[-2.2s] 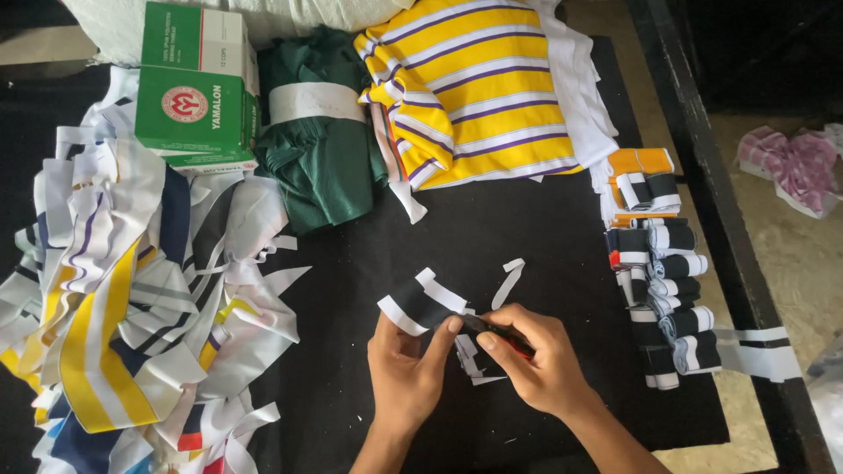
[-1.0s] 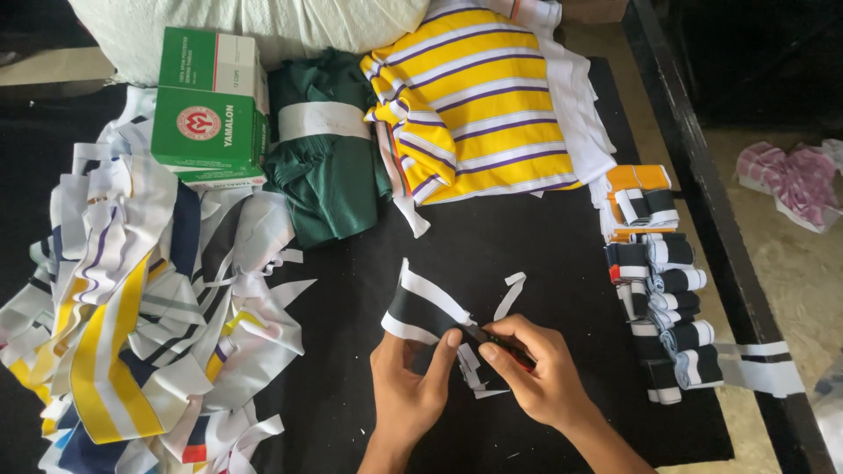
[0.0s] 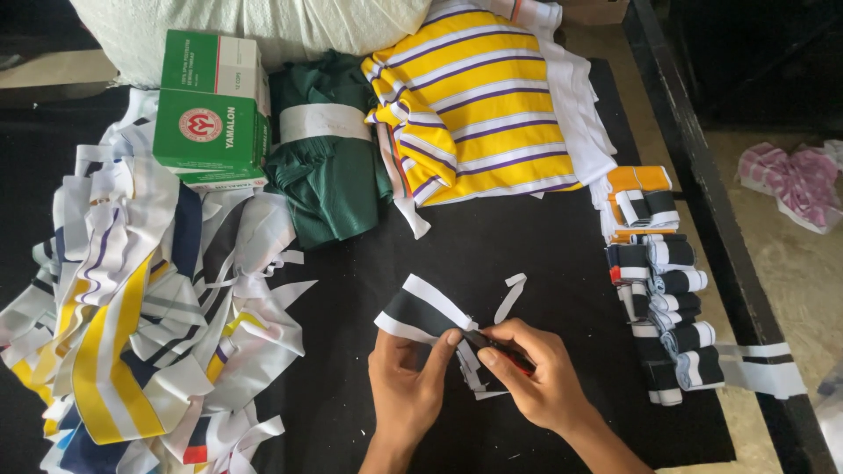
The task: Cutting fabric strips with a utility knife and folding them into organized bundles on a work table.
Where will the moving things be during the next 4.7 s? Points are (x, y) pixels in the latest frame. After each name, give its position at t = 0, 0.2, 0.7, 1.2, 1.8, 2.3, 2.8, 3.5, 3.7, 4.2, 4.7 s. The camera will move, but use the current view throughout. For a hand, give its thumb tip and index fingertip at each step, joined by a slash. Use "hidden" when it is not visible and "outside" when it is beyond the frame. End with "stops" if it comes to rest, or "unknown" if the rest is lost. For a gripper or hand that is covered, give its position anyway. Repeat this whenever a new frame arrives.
left hand: (454, 332)/(434, 319) (455, 331)/(431, 321) (459, 335)/(438, 336) (461, 338)/(434, 342) (461, 338)/(438, 337) (462, 339)/(438, 333) (462, 337)/(440, 329) (464, 340)/(441, 332) (466, 341)/(446, 337) (453, 333)/(437, 320) (457, 335)/(436, 328)

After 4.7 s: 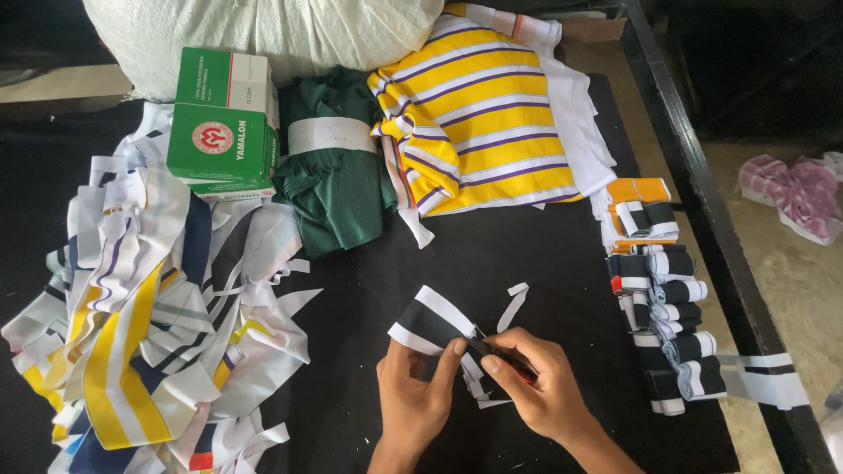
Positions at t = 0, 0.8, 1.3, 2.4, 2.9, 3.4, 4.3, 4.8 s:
left hand: (461, 343)/(440, 336) (465, 347)/(446, 336) (468, 346)/(450, 337) (469, 347)/(452, 333) (477, 352)/(460, 339) (459, 345)/(454, 333) (471, 347)/(459, 339) (473, 349)/(465, 338)

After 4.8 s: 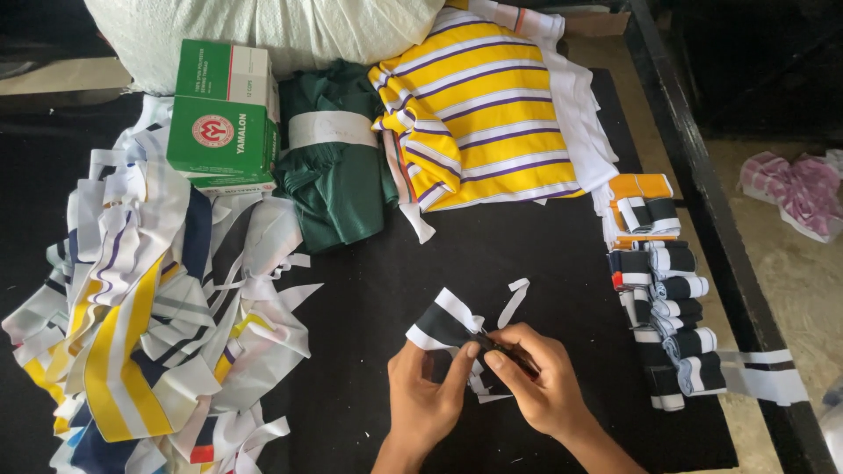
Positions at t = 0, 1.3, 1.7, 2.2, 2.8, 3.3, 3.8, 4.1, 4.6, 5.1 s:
left hand: (474, 344)/(466, 333) (466, 341)/(455, 331) (463, 341)/(449, 324) (466, 341)/(454, 334) (469, 342)/(457, 336) (460, 338)/(454, 329) (465, 340)/(456, 334) (466, 341)/(453, 332) (467, 341)/(454, 326) (473, 344)/(464, 340)

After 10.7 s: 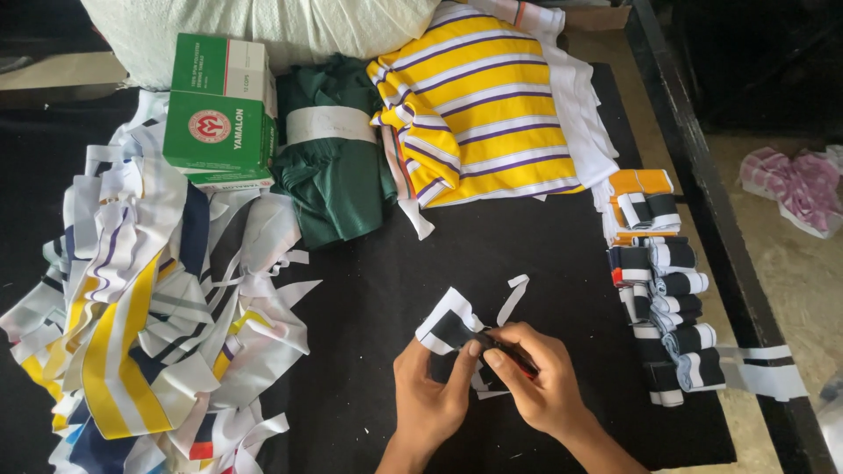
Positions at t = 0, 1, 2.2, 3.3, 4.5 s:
left hand: (476, 342)/(473, 336) (464, 337)/(456, 320) (468, 341)/(462, 331) (464, 336)/(460, 312) (463, 336)/(457, 323)

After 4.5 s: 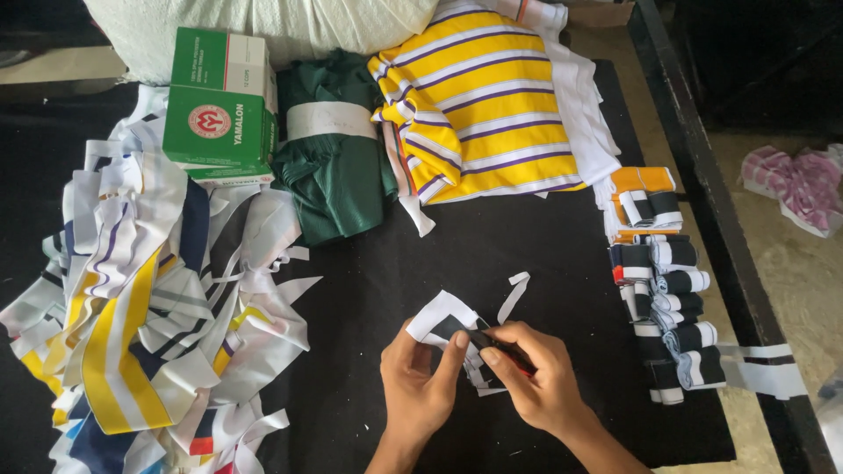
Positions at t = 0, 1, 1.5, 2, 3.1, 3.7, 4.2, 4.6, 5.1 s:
black fabric strip with white borders: (444, 321) (449, 328) (446, 325) (448, 327) (448, 325) (454, 331) (456, 330) stops
left hand: (463, 334)/(457, 320) (472, 338)/(469, 345) (461, 331)/(466, 332) (467, 333)/(471, 334) (461, 332)/(465, 346) (469, 337)/(468, 356) (470, 343)/(471, 352) (467, 340)/(475, 353) (470, 342)/(466, 369)

